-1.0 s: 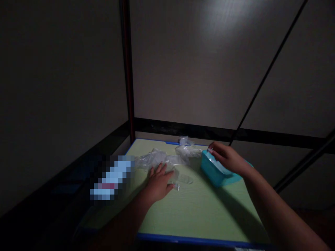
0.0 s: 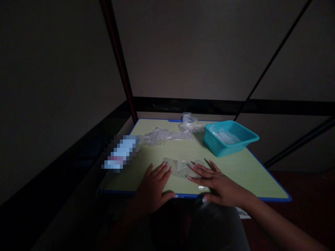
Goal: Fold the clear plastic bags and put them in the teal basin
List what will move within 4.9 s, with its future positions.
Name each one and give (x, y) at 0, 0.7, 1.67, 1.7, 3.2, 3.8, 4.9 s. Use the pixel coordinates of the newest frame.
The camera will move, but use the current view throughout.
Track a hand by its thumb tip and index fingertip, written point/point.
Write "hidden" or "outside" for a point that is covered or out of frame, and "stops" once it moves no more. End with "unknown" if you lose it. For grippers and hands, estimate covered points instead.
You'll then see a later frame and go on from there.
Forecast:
clear plastic bag: (182, 169) (176, 183) (166, 171) (166, 171) (169, 171) (180, 173) (181, 173)
left hand: (174, 195)/(174, 170) (161, 176)/(162, 181) (146, 162)/(145, 166) (146, 163)/(145, 166) (166, 155)/(167, 155) (190, 160)/(190, 163) (173, 188)/(180, 174)
right hand: (204, 200)/(191, 178) (194, 180)/(190, 180) (160, 220)/(154, 196) (160, 217)/(156, 193) (159, 195)/(162, 169) (184, 178)/(194, 153) (192, 176)/(191, 160)

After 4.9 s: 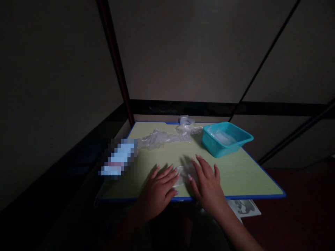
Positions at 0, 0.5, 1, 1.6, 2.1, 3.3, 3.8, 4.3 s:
clear plastic bag: (183, 176) (179, 175) (175, 179) (180, 178) (172, 179) (170, 176) (173, 182) (178, 181)
left hand: (175, 191)/(182, 177) (174, 202)/(180, 182) (168, 197)/(174, 194) (175, 176)/(176, 179) (163, 167)/(161, 165) (156, 191)/(155, 175) (165, 187)/(163, 179) (165, 185)/(162, 174)
right hand: (193, 178)/(191, 161) (188, 182)/(186, 164) (180, 212)/(176, 180) (187, 189)/(184, 172) (194, 180)/(192, 166) (172, 205)/(167, 177) (176, 212)/(167, 186) (180, 214)/(170, 192)

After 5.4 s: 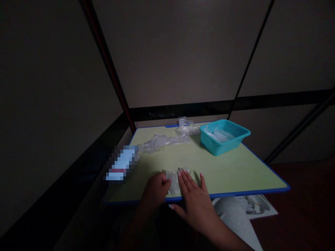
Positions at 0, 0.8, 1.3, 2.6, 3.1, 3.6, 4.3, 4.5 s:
clear plastic bag: (176, 181) (191, 178) (194, 177) (188, 177) (186, 178) (188, 187) (208, 180) (224, 154)
left hand: (169, 180)/(165, 186) (182, 173)/(181, 177) (193, 171)/(192, 176) (186, 196)/(193, 184) (187, 197)/(192, 187) (188, 205)/(191, 182) (202, 175)/(204, 180) (216, 155)/(215, 157)
right hand: (174, 205)/(178, 174) (190, 200)/(194, 172) (190, 205)/(193, 173) (190, 198)/(193, 173) (188, 192)/(183, 168) (195, 204)/(186, 178) (213, 179)/(210, 179) (232, 151)/(232, 153)

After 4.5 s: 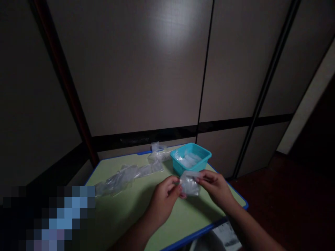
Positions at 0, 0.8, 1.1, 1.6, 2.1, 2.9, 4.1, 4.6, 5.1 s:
clear plastic bag: (189, 183) (187, 161) (187, 161) (187, 161) (189, 163) hidden hidden hidden hidden
left hand: (182, 185)/(182, 187) (170, 177)/(171, 178) (171, 179)/(172, 179) (171, 180)/(173, 180) (152, 188)/(152, 176) (141, 181)/(141, 170) unknown
right hand: (195, 179)/(196, 181) (185, 159)/(184, 160) (184, 159)/(184, 153) (183, 161)/(183, 162) (184, 163)/(180, 161) (142, 182)/(138, 172) (148, 182)/(149, 172) (148, 183)/(149, 172) (149, 185)/(150, 173)

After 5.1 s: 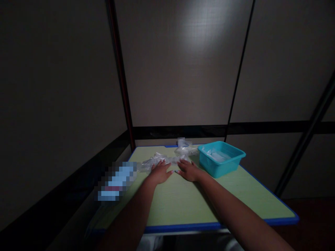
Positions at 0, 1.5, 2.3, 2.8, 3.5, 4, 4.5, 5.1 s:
clear plastic bag: hidden (190, 211) (192, 211) (199, 215) (186, 210) (187, 211) (186, 211) (184, 210)
crumpled clear plastic bag: (159, 162) (158, 176) stops
left hand: (173, 172)/(171, 164) (183, 230)/(190, 215) (192, 210)/(196, 209) (205, 211)/(208, 214) (182, 238)/(186, 202) (185, 216)/(184, 216) (178, 234)/(184, 213) (172, 226)/(177, 226)
right hand: (177, 172)/(177, 162) (200, 230)/(193, 206) (192, 247)/(187, 213) (211, 234)/(211, 214) (199, 242)/(190, 213) (200, 241)/(191, 213) stops

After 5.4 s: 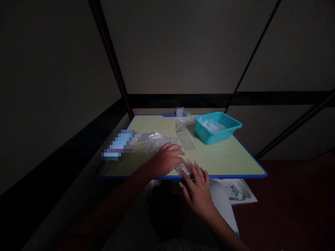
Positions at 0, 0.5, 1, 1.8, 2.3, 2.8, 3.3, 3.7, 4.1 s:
clear plastic bag: (182, 168) (187, 168) (187, 166) (183, 164) (183, 165) (185, 171) (203, 152) (216, 113) (207, 125)
left hand: (181, 164)/(184, 164) (191, 167)/(191, 165) (189, 167)/(193, 160) (177, 170)/(182, 163) (181, 182)/(186, 167) (181, 178)/(189, 173) (204, 151)/(205, 157) (205, 128)/(203, 126) (176, 138)/(178, 133)
right hand: (185, 183)/(181, 170) (185, 184)/(182, 172) (191, 186)/(187, 171) (187, 189)/(184, 174) (188, 180)/(182, 169) (192, 181)/(184, 173) (209, 151)/(205, 151) (218, 110)/(220, 113) (208, 120)/(208, 122)

